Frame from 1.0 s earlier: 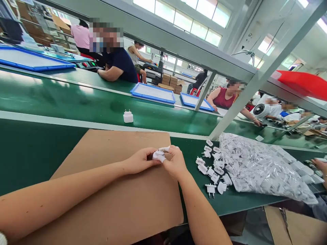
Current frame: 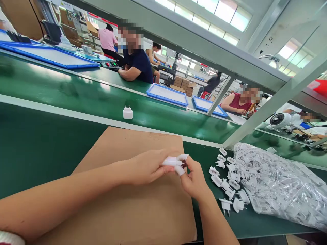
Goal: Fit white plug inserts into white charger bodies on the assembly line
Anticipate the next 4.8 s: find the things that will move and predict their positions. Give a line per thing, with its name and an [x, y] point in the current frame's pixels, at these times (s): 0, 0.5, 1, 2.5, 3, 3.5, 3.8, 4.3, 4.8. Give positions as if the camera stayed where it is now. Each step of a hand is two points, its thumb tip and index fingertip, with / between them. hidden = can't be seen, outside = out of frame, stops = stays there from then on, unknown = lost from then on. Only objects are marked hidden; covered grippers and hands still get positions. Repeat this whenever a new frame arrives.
white charger with plug insert: [171, 162] [168, 128] [166, 120] hidden hidden hidden hidden hidden [100, 103]
left hand: [173, 168]/[177, 159] [168, 129]/[164, 126] [168, 121]/[158, 113] unknown
right hand: [176, 167]/[175, 165] [175, 164]/[177, 153] [176, 162]/[177, 151] [186, 151]/[186, 151] [184, 153]/[185, 152] [181, 156]/[182, 150] [181, 151]/[183, 148] [181, 152]/[182, 148] [193, 154]/[187, 146]

